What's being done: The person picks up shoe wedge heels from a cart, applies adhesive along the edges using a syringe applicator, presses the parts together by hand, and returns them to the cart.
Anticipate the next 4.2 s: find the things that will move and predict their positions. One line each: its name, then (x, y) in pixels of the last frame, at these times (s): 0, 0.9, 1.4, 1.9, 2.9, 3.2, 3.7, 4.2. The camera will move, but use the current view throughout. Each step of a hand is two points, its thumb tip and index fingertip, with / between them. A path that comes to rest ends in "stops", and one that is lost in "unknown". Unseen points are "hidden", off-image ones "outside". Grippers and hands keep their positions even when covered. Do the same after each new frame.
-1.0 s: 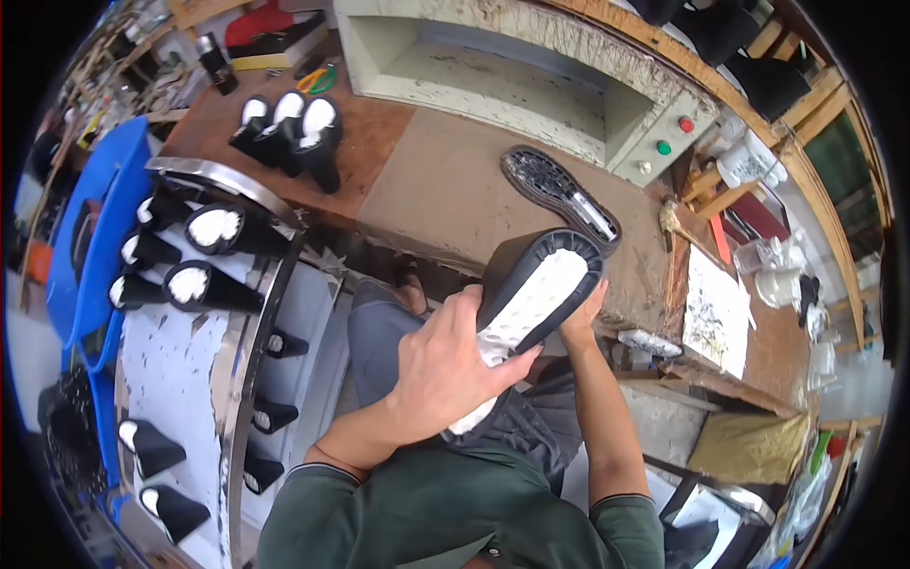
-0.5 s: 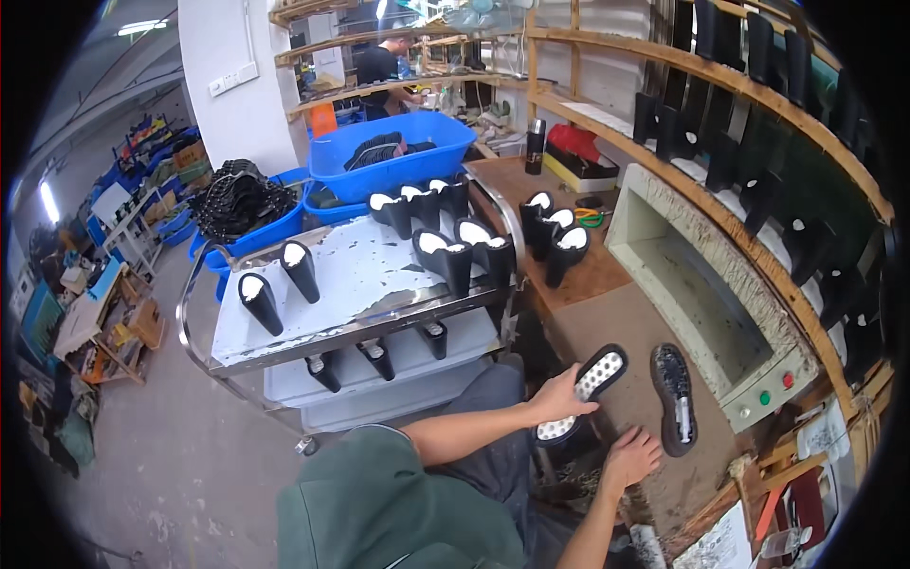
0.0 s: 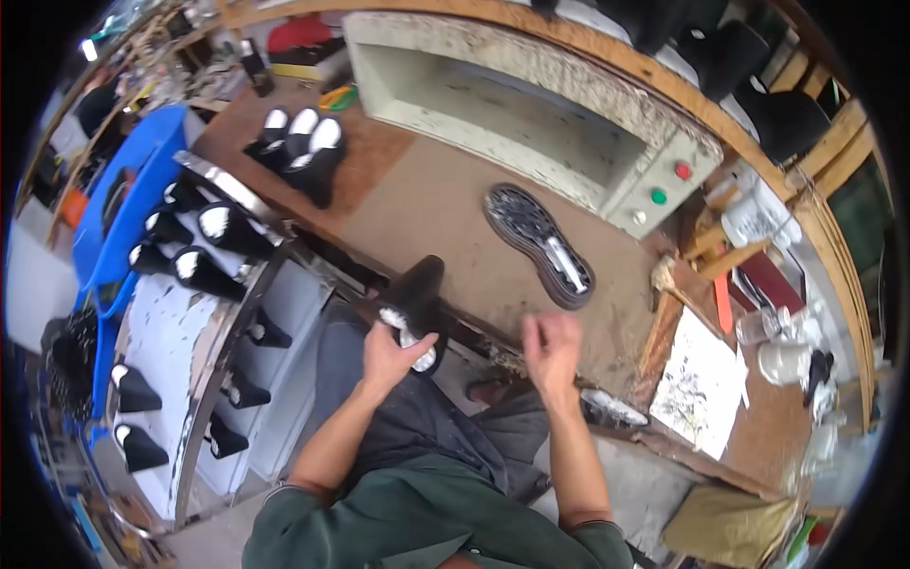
black wedge heel with white insert: (412, 306) (401, 345) (408, 363) (406, 365) (387, 355) (385, 342) stops
glue syringe applicator: (564, 265) (567, 252) (575, 259) (453, 296) (462, 304) (460, 309) (470, 323) (482, 341)
left hand: (430, 335)/(411, 312) (424, 357)/(408, 317) (426, 367)/(396, 326) (428, 363)/(397, 324) (426, 369)/(417, 325) (415, 374)/(412, 330) (412, 369)/(414, 338) (400, 365)/(408, 342)
right hand: (534, 321)/(545, 312) (577, 266)/(591, 256) (580, 274)/(583, 251) (461, 320)/(472, 293) (481, 313)/(488, 304) (477, 317)/(487, 313) (488, 327)/(495, 328) (505, 348)/(511, 344)

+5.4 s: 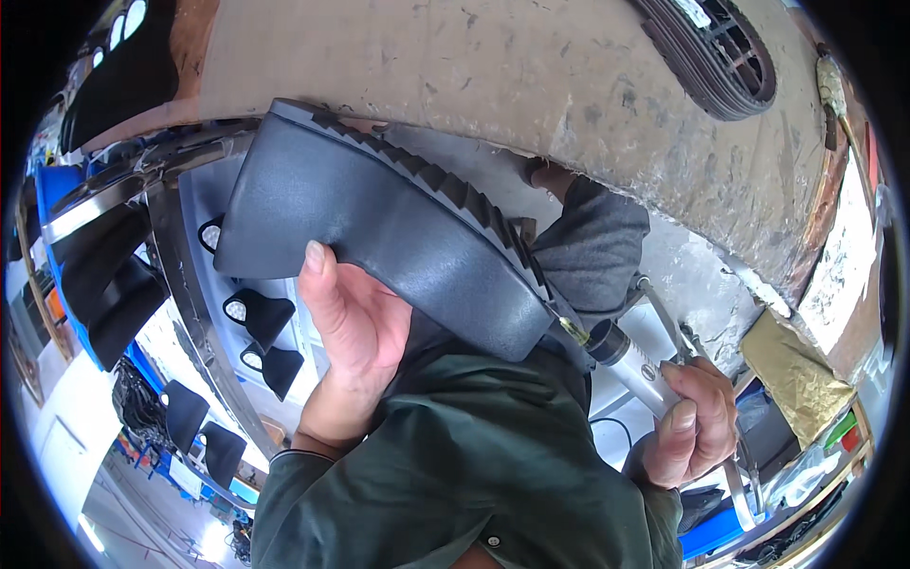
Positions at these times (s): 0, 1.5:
black wedge heel with white insert: (391, 228) (417, 195)
glue syringe applicator: (634, 370) (506, 20)
left hand: (295, 249)/(339, 196) (444, 250)/(357, 183)
right hand: (670, 407)/(674, 364) (459, 250)/(466, 128)

